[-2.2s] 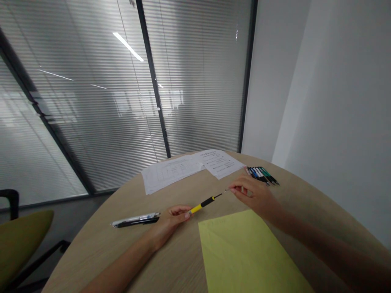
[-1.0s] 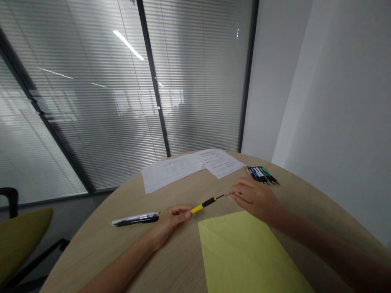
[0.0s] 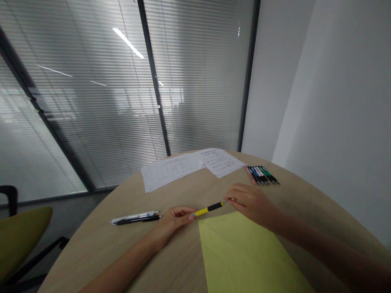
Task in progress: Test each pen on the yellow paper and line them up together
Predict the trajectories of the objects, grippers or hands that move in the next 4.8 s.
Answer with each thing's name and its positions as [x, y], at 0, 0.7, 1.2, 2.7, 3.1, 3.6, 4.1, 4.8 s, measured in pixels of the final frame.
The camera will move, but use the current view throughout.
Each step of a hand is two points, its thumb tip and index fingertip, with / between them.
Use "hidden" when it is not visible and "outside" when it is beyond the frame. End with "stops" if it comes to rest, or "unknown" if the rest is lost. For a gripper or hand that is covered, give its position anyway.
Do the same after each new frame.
yellow pen with black grip: [203, 212] [203, 209] [203, 210] [193, 196] [200, 204] [202, 207] [203, 208] [204, 209]
small metal pen tip: hidden hidden hidden [238, 185] [237, 186] [225, 194] [224, 196] [224, 201]
left hand: [196, 217]/[196, 214] [195, 215]/[197, 212] [195, 216]/[197, 213] [188, 204]/[190, 207] [192, 208]/[194, 218] [193, 209]/[195, 222] [194, 210]/[195, 222] [196, 213]/[198, 219]
right hand: [229, 200]/[226, 203] [232, 196]/[228, 199] [229, 197]/[225, 198] [241, 180]/[235, 179] [242, 189]/[235, 189] [225, 195]/[223, 194] [227, 197]/[223, 196] [225, 201]/[224, 202]

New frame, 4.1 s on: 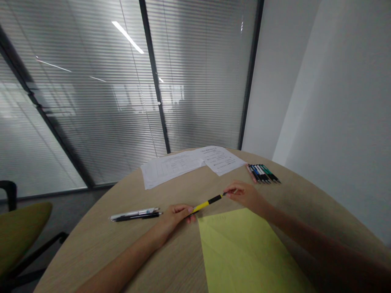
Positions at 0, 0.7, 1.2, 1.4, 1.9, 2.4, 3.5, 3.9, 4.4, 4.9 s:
yellow pen with black grip: [203, 205] [205, 206] [207, 210] [206, 211] [204, 204] [205, 210] [203, 207] [204, 210] [203, 209] [208, 219]
small metal pen tip: [224, 194] [224, 198] [227, 203] [227, 204] [223, 196] [226, 202] [225, 198] [227, 204] [225, 205] hidden
left hand: [194, 207]/[195, 220] [196, 210]/[198, 217] [199, 218]/[199, 213] [198, 219]/[198, 213] [196, 211]/[196, 208] [197, 217]/[197, 212] [195, 213]/[195, 209] [196, 217]/[196, 211] [193, 213]/[195, 211] [204, 222]/[204, 231]
right hand: [227, 195]/[223, 194] [225, 199]/[224, 199] [224, 195]/[232, 211] [223, 195]/[232, 213] [224, 199]/[220, 189] [223, 197]/[230, 211] [225, 202]/[219, 196] [225, 198]/[230, 213] [224, 206]/[228, 210] [216, 222]/[205, 211]

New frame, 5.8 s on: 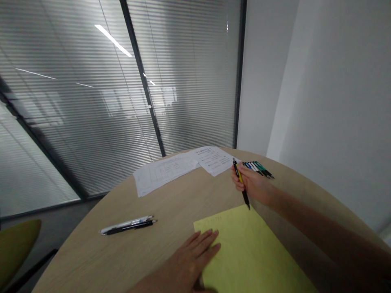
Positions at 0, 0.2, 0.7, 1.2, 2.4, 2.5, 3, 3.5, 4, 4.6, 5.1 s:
yellow pen with black grip: [241, 182] [247, 184] [249, 185] [251, 183] [251, 183] [251, 183] [241, 193] [243, 207] [244, 207] [242, 204] [244, 203]
right hand: [236, 166]/[235, 171] [245, 157]/[247, 173] [250, 155]/[255, 173] [249, 155]/[257, 173] [249, 154]/[253, 173] [245, 156]/[245, 172] [239, 179]/[229, 195] [221, 204]/[221, 204] [224, 210]/[230, 213] stops

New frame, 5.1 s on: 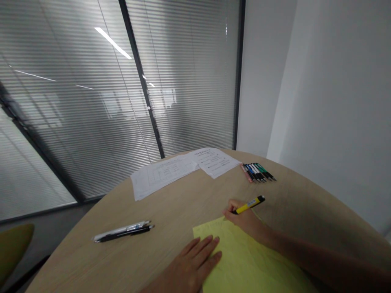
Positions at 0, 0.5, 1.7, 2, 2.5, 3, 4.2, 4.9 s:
yellow pen with black grip: [246, 207] [251, 192] [262, 186] [262, 179] [263, 178] [246, 181] [241, 182] [241, 174]
left hand: outside/[230, 257] [211, 279]/[222, 253] [194, 253]/[194, 214] [192, 252]/[193, 214] [195, 250]/[195, 214] stops
right hand: [225, 212]/[232, 215] [241, 178]/[237, 190] [260, 156]/[259, 173] [257, 167]/[255, 168] [255, 170]/[252, 168] [242, 179]/[239, 174] [254, 193]/[255, 195] [245, 182]/[243, 169]

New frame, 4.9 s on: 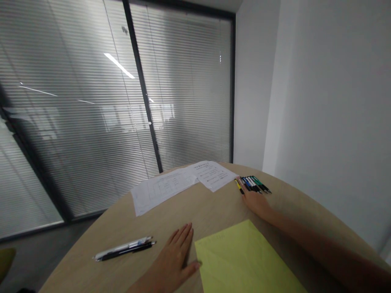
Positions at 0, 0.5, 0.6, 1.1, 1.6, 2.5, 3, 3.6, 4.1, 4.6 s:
black pen: [129, 251] [129, 251] [129, 251] [129, 251] [129, 251] [137, 248] [161, 229] [169, 228] [181, 226] [179, 220]

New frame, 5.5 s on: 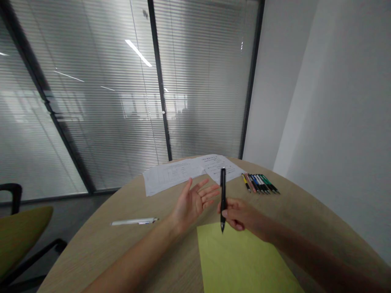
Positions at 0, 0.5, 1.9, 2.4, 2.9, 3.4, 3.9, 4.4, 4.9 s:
black pen: [223, 199] [258, 207] [249, 212] [248, 211] [252, 208] [255, 205] [259, 200] [264, 201] [264, 202]
left hand: [196, 177]/[211, 182] [225, 245]/[227, 215] [226, 256]/[222, 217] unknown
right hand: [221, 215]/[221, 215] [234, 209]/[236, 211] [232, 217]/[237, 220] [232, 218]/[237, 221] [233, 203]/[233, 209] unknown

